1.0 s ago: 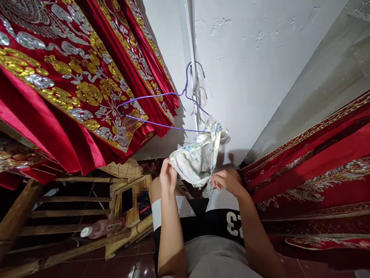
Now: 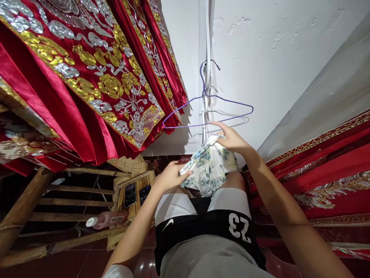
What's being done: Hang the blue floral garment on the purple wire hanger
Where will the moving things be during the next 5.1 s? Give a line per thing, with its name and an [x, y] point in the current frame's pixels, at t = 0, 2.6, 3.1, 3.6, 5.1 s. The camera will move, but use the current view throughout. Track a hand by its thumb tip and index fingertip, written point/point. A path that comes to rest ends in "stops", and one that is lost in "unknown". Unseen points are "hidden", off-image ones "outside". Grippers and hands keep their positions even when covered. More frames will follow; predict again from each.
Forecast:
blue floral garment: [209, 166] [209, 132] [165, 187] [209, 134] [198, 146]
purple wire hanger: [206, 108] [193, 96] [176, 156] [237, 88] [216, 104]
left hand: [194, 174]/[187, 179] [164, 118]/[162, 119] [188, 117]/[189, 135] [176, 132]/[189, 132] [205, 177]/[200, 170]
right hand: [218, 142]/[208, 132] [259, 88]/[245, 85] [208, 161]/[205, 130] [247, 122]/[256, 107] [206, 172]/[206, 177]

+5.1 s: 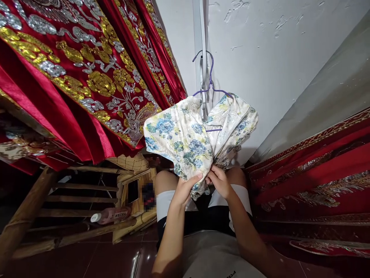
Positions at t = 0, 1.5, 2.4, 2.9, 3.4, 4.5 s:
blue floral garment: [197, 143] [206, 134] [201, 133] [220, 137] [220, 175] [199, 162]
left hand: [203, 174]/[199, 167] [197, 148]/[196, 139] [158, 103]/[162, 106] [181, 149]/[182, 149] [223, 168]/[223, 169] [172, 160]/[171, 166]
right hand: [204, 169]/[205, 174] [208, 112]/[208, 119] [206, 130]/[208, 136] [225, 157]/[227, 163] [221, 155]/[216, 163] [221, 129]/[213, 124]

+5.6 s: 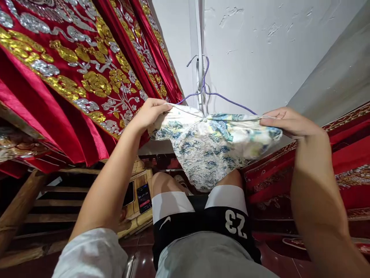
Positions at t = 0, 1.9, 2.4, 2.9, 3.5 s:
blue floral garment: [209, 145] [188, 135] [197, 145] [192, 146] [197, 136]
purple wire hanger: [205, 100] hidden hidden [198, 104] [198, 104]
right hand: [253, 121]/[256, 124] [229, 175]/[212, 175] [222, 176]/[209, 177] [202, 170]/[204, 177] [207, 173]/[205, 179]

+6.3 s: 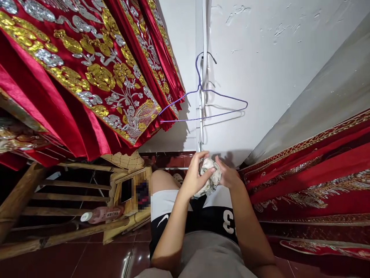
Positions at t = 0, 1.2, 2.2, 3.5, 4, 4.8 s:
blue floral garment: [209, 174] [198, 154] [208, 147] [197, 142] [167, 186] [199, 143]
purple wire hanger: [201, 103] [201, 103] [201, 103] [156, 103] [173, 163] [206, 104]
left hand: [213, 169]/[211, 156] [158, 123]/[164, 118] [168, 109]/[170, 117] [157, 107]/[153, 122] [202, 128]/[202, 150] [183, 165]/[177, 153]
right hand: [204, 165]/[199, 170] [228, 138]/[233, 139] [256, 119]/[251, 110] unknown

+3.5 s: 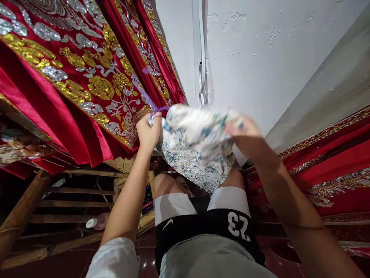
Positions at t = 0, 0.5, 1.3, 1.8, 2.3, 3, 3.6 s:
blue floral garment: [198, 144] [170, 190] [200, 145] [199, 144] [196, 143] [208, 141] [205, 142]
purple wire hanger: [157, 108] [175, 166] [206, 108] [209, 106] stops
left hand: [158, 112]/[154, 126] [202, 131]/[203, 152] [185, 167]/[179, 156] [202, 175]/[199, 165] [193, 169]/[187, 162] [202, 173]/[203, 178] [198, 124]/[199, 115]

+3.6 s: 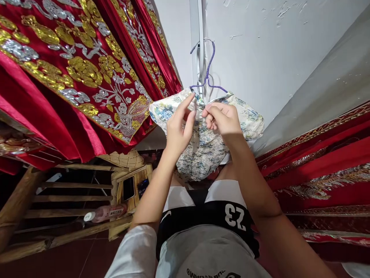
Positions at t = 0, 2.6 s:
blue floral garment: [203, 135] [199, 154]
left hand: [196, 117]/[196, 106] [187, 166]/[182, 170]
right hand: [205, 104]/[203, 115] [206, 119]/[204, 117]

